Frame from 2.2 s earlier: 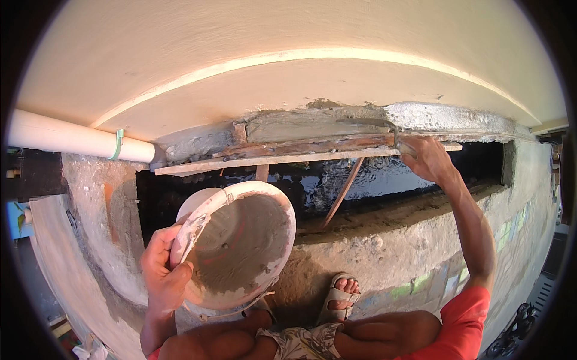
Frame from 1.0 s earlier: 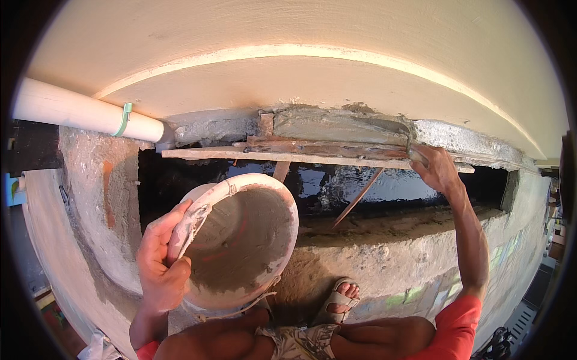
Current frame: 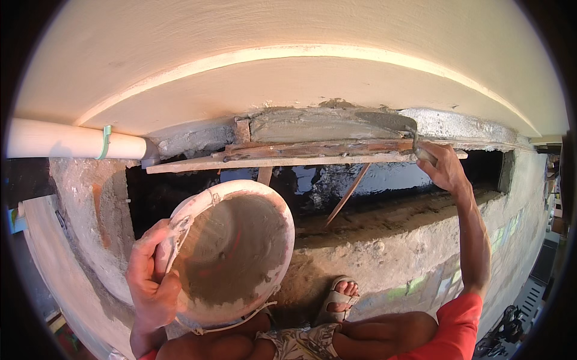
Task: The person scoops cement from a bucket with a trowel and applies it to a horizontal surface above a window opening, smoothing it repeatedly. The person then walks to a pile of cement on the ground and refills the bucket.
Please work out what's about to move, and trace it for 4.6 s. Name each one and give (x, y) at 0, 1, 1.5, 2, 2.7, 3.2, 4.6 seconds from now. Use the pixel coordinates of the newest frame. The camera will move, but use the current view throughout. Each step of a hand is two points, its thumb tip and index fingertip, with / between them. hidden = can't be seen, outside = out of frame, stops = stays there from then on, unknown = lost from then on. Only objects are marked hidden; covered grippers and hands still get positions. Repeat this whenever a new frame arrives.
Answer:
pale pink plastic bucket: (229, 252) (157, 250) (88, 330) (102, 352) (121, 343) outside (543, 217)
steel trowel with wooden handle: (403, 129) (345, 114) (459, 354) hidden hidden hidden hidden
left hand: (169, 279)/(163, 229) (120, 277)/(94, 247) (81, 353)/(71, 338) (87, 356)/(86, 352) outside/(116, 354) outside (544, 224)/(541, 225)
right hand: (422, 164)/(418, 145) (371, 166)/(369, 139) outside unknown

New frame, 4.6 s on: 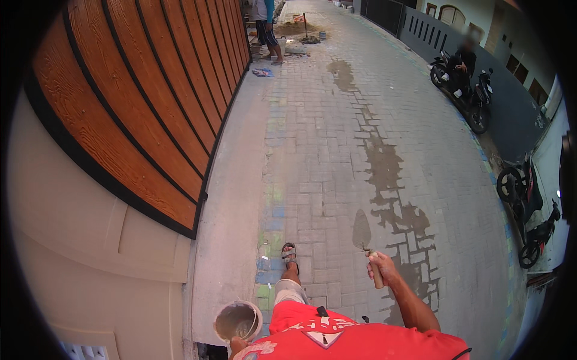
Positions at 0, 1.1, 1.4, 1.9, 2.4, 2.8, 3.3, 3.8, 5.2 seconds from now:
pale pink plastic bucket: (238, 323) (270, 141) (274, 110) (288, 71) (305, 69) (300, 45) (313, 47) (306, 34) (321, 49)
steel trowel with wooden handle: (365, 244) (346, 79) (355, 86) (356, 69) (352, 52) (357, 51) (342, 31) (341, 32) (318, 45)
left hand: (239, 337)/(242, 337) (269, 140)/(268, 146) (273, 109)/(270, 114) (288, 71)/(284, 75) (305, 67)/(304, 70) (302, 46)/(298, 49) (310, 45)/(308, 47) (305, 32)/(304, 34) (319, 47)/(319, 47)
right hand: (371, 258)/(369, 258) (346, 82)/(347, 84) (354, 86)/(355, 89) (355, 70)/(356, 71) (352, 53)/(354, 54) (356, 52)/(357, 53) (343, 32)/(344, 32) (342, 32)/(343, 32) (321, 45)/(321, 45)

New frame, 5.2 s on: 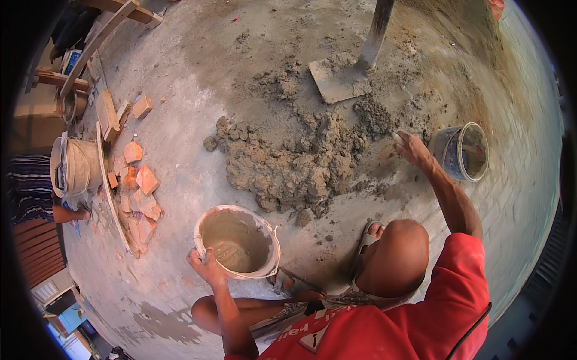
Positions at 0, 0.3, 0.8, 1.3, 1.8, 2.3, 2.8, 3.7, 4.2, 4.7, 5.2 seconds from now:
pale pink plastic bucket: (237, 242) (238, 239) (236, 236) (238, 234) (231, 233) (230, 230) stops
steel trowel with wooden handle: (384, 126) (354, 154) (333, 171) (355, 163) (275, 190) (233, 190) (400, 132) (303, 138) (242, 215) (415, 136) (326, 179)
left hand: (205, 250)/(201, 252) (213, 245)/(208, 246) (213, 243)/(208, 246) (214, 237)/(209, 239) (206, 245)/(204, 250) (204, 241)/(202, 246) (203, 244)/(201, 247) (205, 234)/(202, 236) (204, 234)/(201, 236) (201, 241)/(199, 241) (201, 237)/(199, 240)
right hand: (395, 147)/(398, 139) (366, 173)/(368, 163) (348, 189)/(352, 186) (366, 185)/(370, 181) (305, 202)/(291, 185) (290, 199)/(269, 183) (397, 161)/(401, 152) (327, 156)/(322, 149) (287, 208)/(264, 201) (413, 165)/(417, 154) (341, 196)/(341, 187)

